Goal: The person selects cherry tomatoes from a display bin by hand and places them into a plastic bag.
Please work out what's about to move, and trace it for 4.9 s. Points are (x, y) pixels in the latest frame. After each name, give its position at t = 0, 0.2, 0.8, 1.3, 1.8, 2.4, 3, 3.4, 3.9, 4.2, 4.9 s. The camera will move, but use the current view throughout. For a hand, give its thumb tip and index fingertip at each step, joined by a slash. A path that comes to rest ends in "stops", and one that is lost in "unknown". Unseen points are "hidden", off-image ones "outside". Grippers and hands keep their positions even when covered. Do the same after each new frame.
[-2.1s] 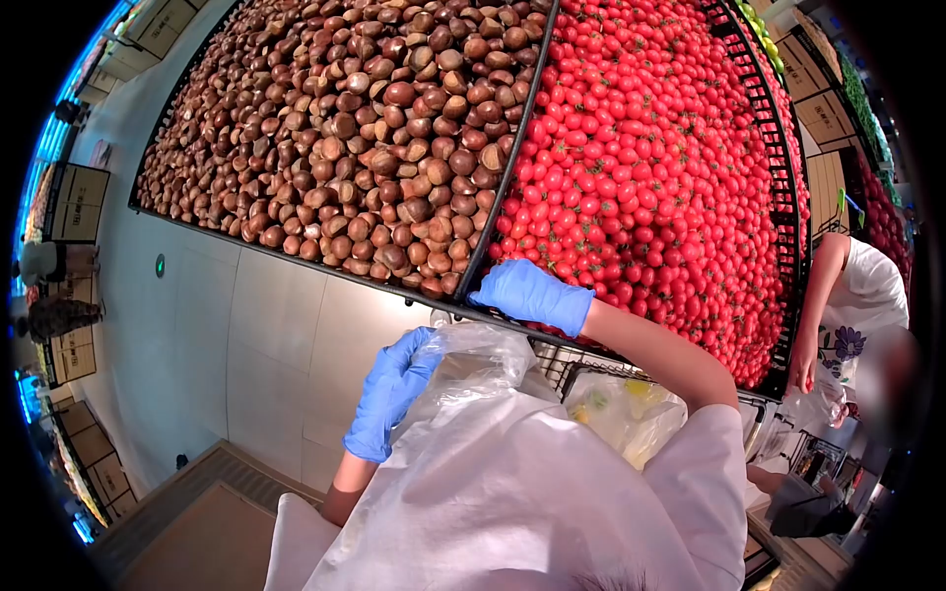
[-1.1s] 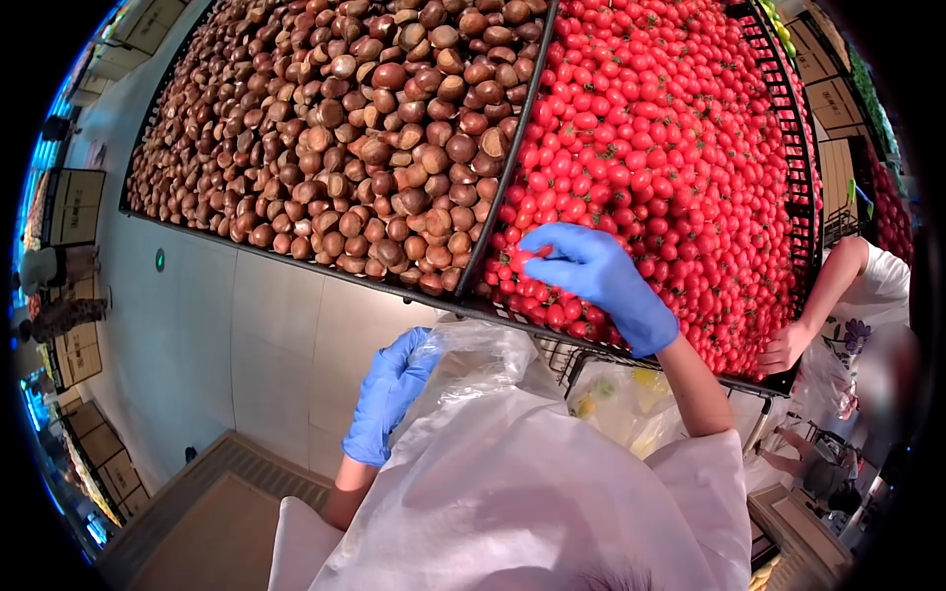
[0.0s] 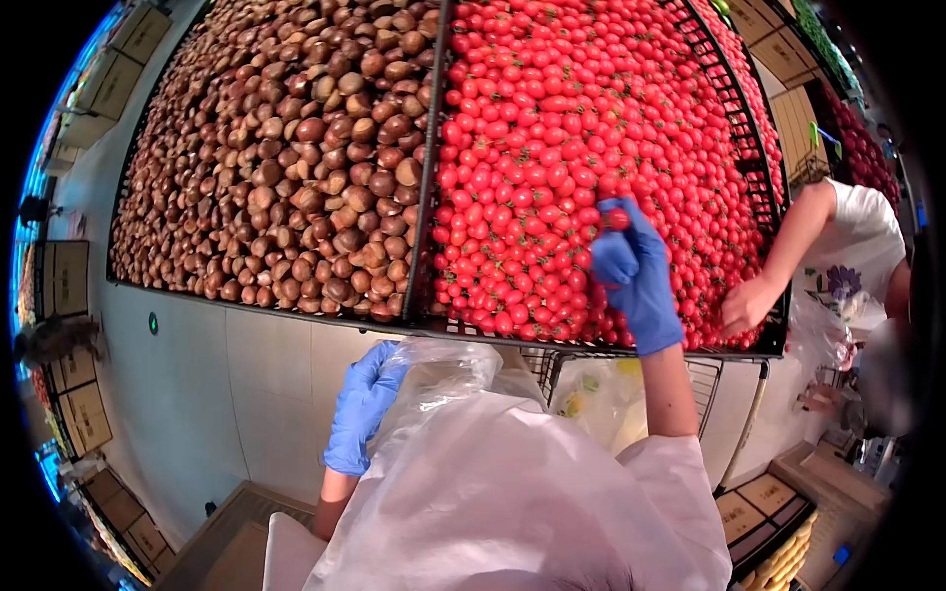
red cherry tomato: hidden hidden hidden hidden (461, 273) (523, 273) hidden hidden hidden hidden hidden
left hand: (404, 360)/(405, 348) (402, 362)/(397, 349) (412, 370)/(410, 363) (399, 372)/(401, 370) (396, 367)/(398, 358) (414, 363)/(413, 359) (412, 363)/(409, 352) (410, 365)/(406, 352) (401, 370)/(398, 355) (394, 376)/(392, 358) (397, 369)/(390, 352)
right hand: (634, 204)/(607, 211) (663, 197)/(657, 184) (482, 298)/(474, 290) (453, 309)/(459, 301) (461, 278)/(452, 282) (530, 288)/(516, 256) (623, 219)/(624, 190) (562, 235)/(547, 222) (476, 297)/(474, 293) (474, 300)/(475, 294) (470, 256)/(448, 266)

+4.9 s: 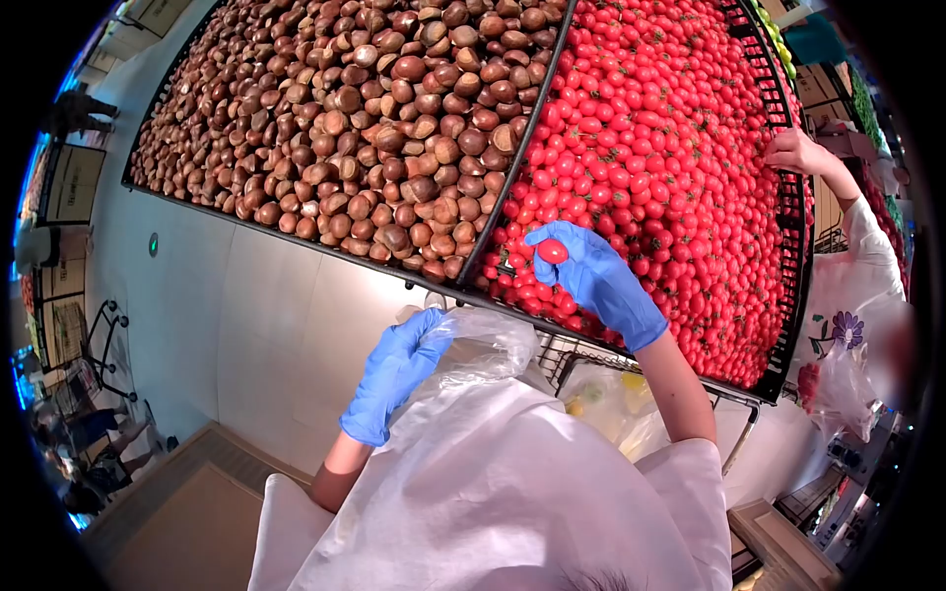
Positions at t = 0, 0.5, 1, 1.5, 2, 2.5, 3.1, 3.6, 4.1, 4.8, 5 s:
red cherry tomato: (551, 251) (578, 271) (630, 288) hidden hidden hidden hidden hidden hidden hidden hidden
left hand: (445, 333)/(435, 315) (449, 336)/(441, 319) (459, 334)/(455, 331) (459, 335)/(455, 329) (461, 338)/(458, 324) (453, 341)/(446, 318) (462, 336)/(452, 320) (453, 339)/(447, 321) stops
right hand: (556, 235)/(528, 239) (573, 288)/(569, 251) (630, 302)/(628, 275) (689, 305)/(693, 289) (549, 295)/(537, 280) (571, 308)/(559, 281) (685, 181)/(692, 156) (532, 281)/(517, 275) (529, 304)/(520, 301) (551, 314)/(555, 312) (553, 314)/(553, 308)

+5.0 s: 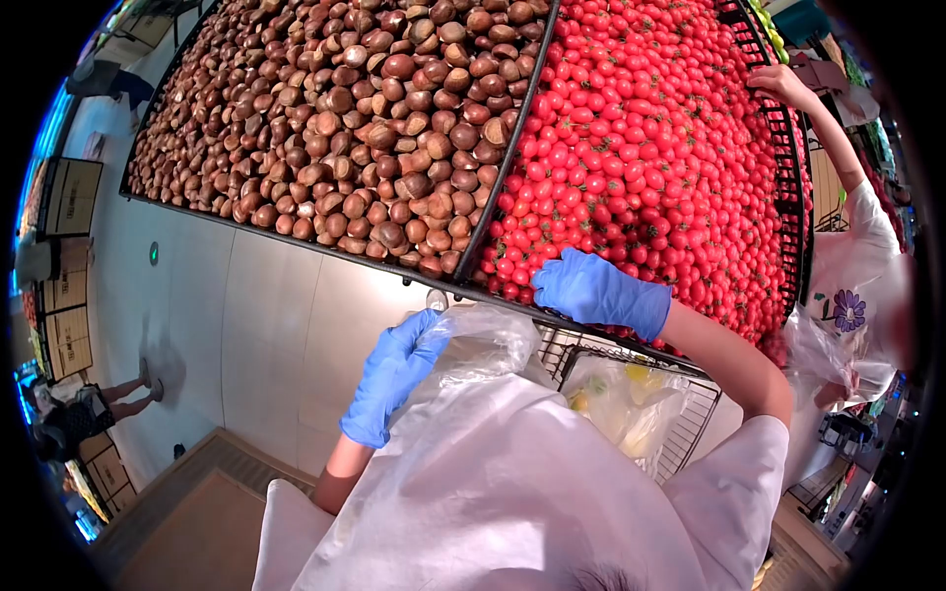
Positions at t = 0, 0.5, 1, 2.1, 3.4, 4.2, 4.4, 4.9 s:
clear plastic bag: (483, 343) (488, 344) (492, 344) (493, 346) (432, 437) (490, 367) (501, 360) (524, 367)
left hand: (439, 335)/(441, 320) (447, 329)/(443, 324) (456, 324)/(452, 324) (450, 329)/(448, 324) (394, 428)/(396, 421) (446, 367)/(442, 359) (458, 364)/(454, 353) (496, 360)/(495, 336)
right hand: (552, 306)/(551, 300) (548, 291)/(548, 290) (591, 211)/(574, 206) (685, 232)/(696, 211) (707, 274)/(720, 259) (534, 201)/(528, 183) (539, 197)/(533, 181) (532, 214)/(539, 203)

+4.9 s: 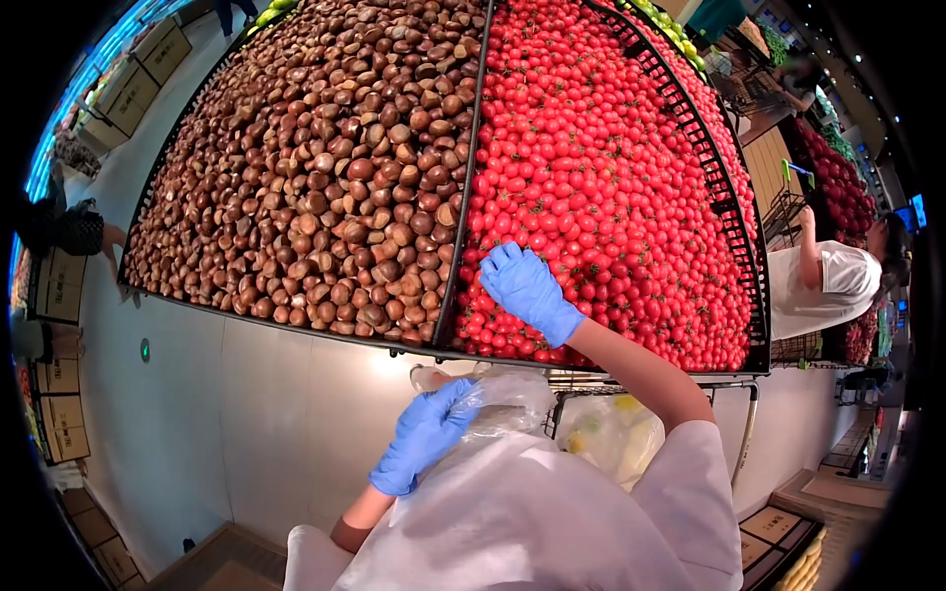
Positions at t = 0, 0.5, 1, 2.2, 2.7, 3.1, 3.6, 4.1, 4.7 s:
clear plastic bag: (503, 403) (488, 403) (484, 403) (484, 396) (450, 391) (418, 401) (449, 389) (465, 384) (495, 378)
left hand: (477, 401)/(473, 383) (454, 405)/(452, 390) (448, 402)/(444, 397) (440, 385)/(438, 370) (391, 417)/(373, 381) (349, 420)/(344, 405) (380, 403)/(405, 413) (398, 395)/(417, 404) (429, 381)/(441, 392)
right hand: (489, 278)/(493, 268) (493, 278)/(503, 270) (509, 296)/(525, 273) (564, 330)/(572, 304) (471, 354)/(450, 339) (474, 363)/(457, 342) (531, 264)/(541, 252) (539, 239)/(546, 227) (611, 252)/(619, 241)

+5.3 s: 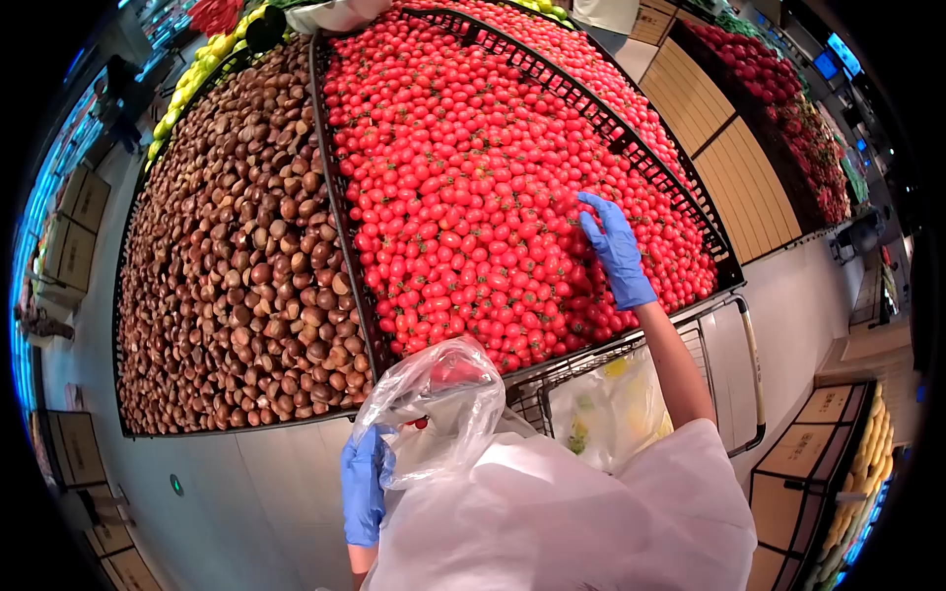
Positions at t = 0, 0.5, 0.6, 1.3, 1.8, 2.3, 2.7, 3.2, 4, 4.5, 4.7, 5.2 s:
clear plastic bag: (436, 409) (430, 430) (430, 432) (430, 429) (428, 428) (424, 417) (421, 418) (422, 421) (417, 426) stops
red cherry tomato: hidden hidden hidden hidden hidden (417, 295) (461, 246) hidden hidden hidden hidden hidden
left hand: (374, 431)/(390, 431) (377, 463)/(378, 442) (378, 462)/(379, 444) (377, 446)/(383, 430) (374, 440)/(379, 426) (360, 430)/(370, 423) (354, 429)/(365, 421) (361, 434)/(371, 429) (357, 442)/(368, 436) (357, 449)/(366, 445) stops
right hand: (582, 217)/(585, 196) (405, 279)/(398, 256) (377, 289)/(368, 264) (490, 216)/(487, 188) (396, 298)/(380, 284) (428, 280)/(405, 292) (462, 259)/(455, 235) (394, 313)/(396, 301) (409, 344)/(398, 339) stops

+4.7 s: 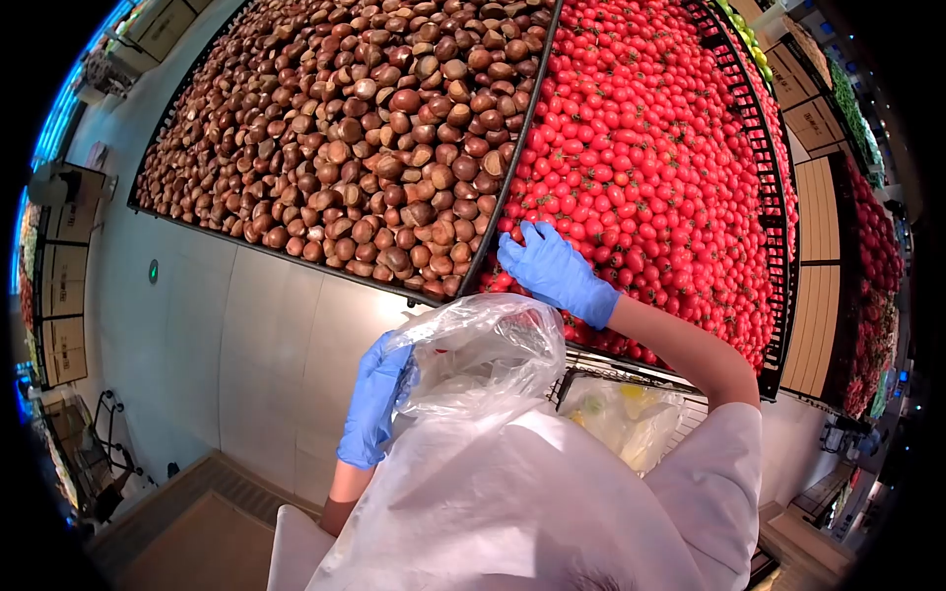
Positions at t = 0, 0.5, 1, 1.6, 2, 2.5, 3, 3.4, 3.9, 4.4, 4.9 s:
red cherry tomato: hidden hidden hidden (553, 242) (556, 256) (552, 274) (549, 279) hidden hidden hidden hidden
right hand: (519, 266)/(506, 251) (515, 266)/(509, 254) (512, 259)/(507, 246) (584, 237)/(553, 222) (582, 241)/(545, 233) (541, 299)/(539, 239) (550, 306)/(546, 251) (684, 215)/(699, 200) (507, 248)/(504, 226) (544, 225)/(547, 199) (565, 234)/(562, 220)

